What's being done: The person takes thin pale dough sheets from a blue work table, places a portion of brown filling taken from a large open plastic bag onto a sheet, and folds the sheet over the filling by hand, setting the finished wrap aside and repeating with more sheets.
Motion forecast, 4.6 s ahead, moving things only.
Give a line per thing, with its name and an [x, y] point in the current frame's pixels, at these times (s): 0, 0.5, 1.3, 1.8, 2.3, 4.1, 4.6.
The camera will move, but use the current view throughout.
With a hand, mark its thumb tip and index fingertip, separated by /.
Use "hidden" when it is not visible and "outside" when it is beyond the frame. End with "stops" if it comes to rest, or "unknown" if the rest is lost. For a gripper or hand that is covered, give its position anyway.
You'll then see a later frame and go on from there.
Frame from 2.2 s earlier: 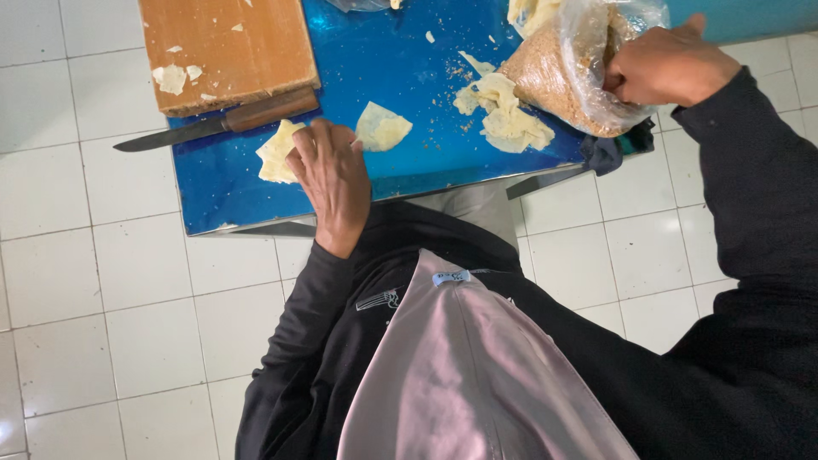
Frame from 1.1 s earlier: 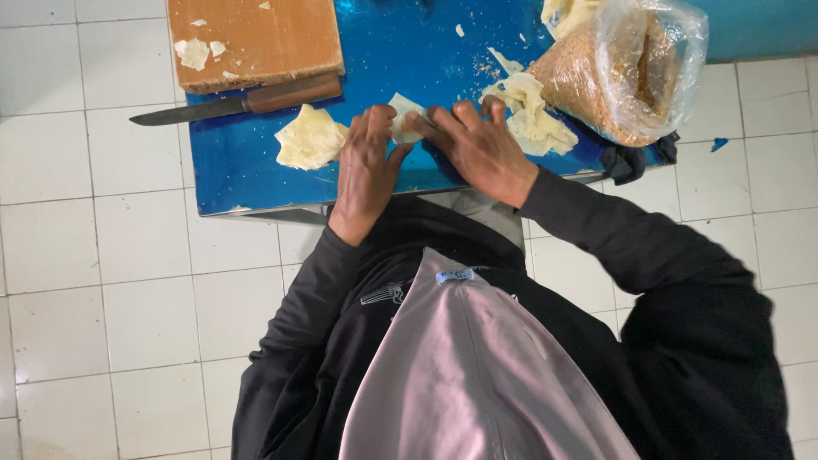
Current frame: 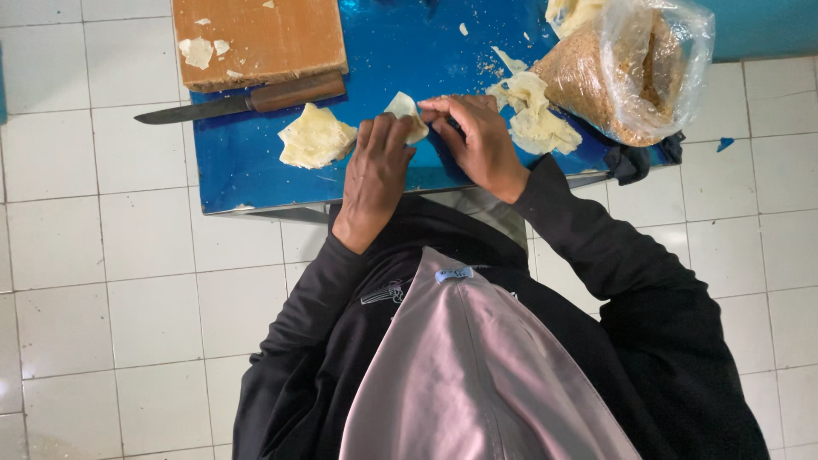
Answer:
left hand: [410, 153]/[411, 121] [411, 152]/[404, 122] [400, 132]/[396, 124] [404, 124]/[398, 112] [400, 121]/[396, 109] [308, 132]/[296, 128] [300, 118]/[306, 114]
right hand: [437, 127]/[424, 106] [425, 124]/[426, 120] [414, 130]/[416, 124] [411, 125]/[417, 119] [409, 123]/[414, 109] [402, 5]/outside [330, 129]/[336, 120]

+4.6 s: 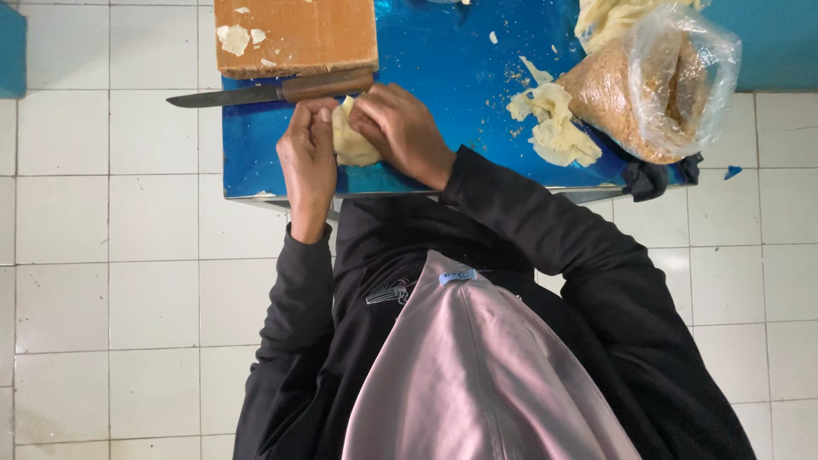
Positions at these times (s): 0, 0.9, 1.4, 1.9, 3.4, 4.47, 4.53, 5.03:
thin pale dough sheet: hidden [447, 94] [450, 111] [450, 111] [450, 111] [444, 108] [445, 107] [451, 110]
small torn dough scrap: hidden hidden hidden [526, 84] [526, 124] [450, 104] [451, 104] hidden
left hand: [323, 113]/[329, 109] [346, 129]/[335, 97] [429, 154]/[435, 126] [420, 152]/[422, 127] [526, 128]/[531, 125] [444, 151]/[446, 118] [445, 154]/[445, 120] [447, 157]/[448, 122]
right hand: [352, 126]/[359, 118] [469, 112]/[460, 98] [521, 79]/[514, 78] [534, 91]/[541, 78] [546, 131]/[543, 107] [450, 107]/[454, 99] [460, 100]/[461, 92] unknown

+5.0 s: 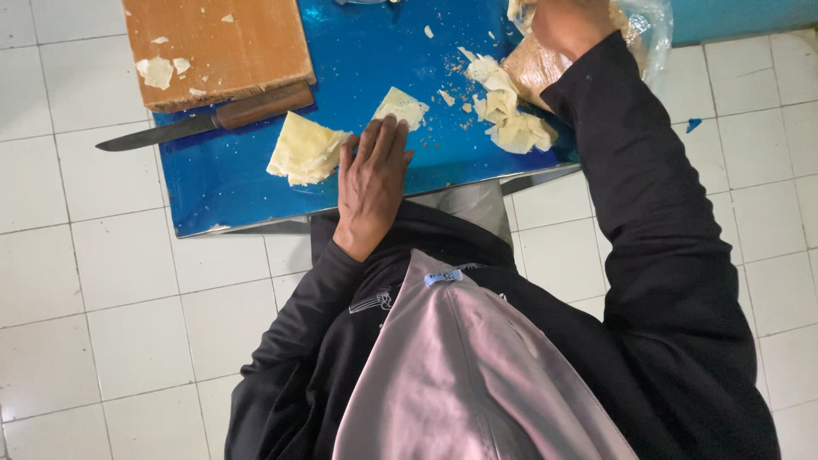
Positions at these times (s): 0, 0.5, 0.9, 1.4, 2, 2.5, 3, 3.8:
left hand: [407, 156]/[401, 121] [410, 157]/[401, 121] [410, 160]/[397, 122] [410, 158]/[398, 121] [389, 128]/[380, 109] [380, 129]/[361, 116] [369, 127]/[358, 120] [394, 138]/[382, 111]

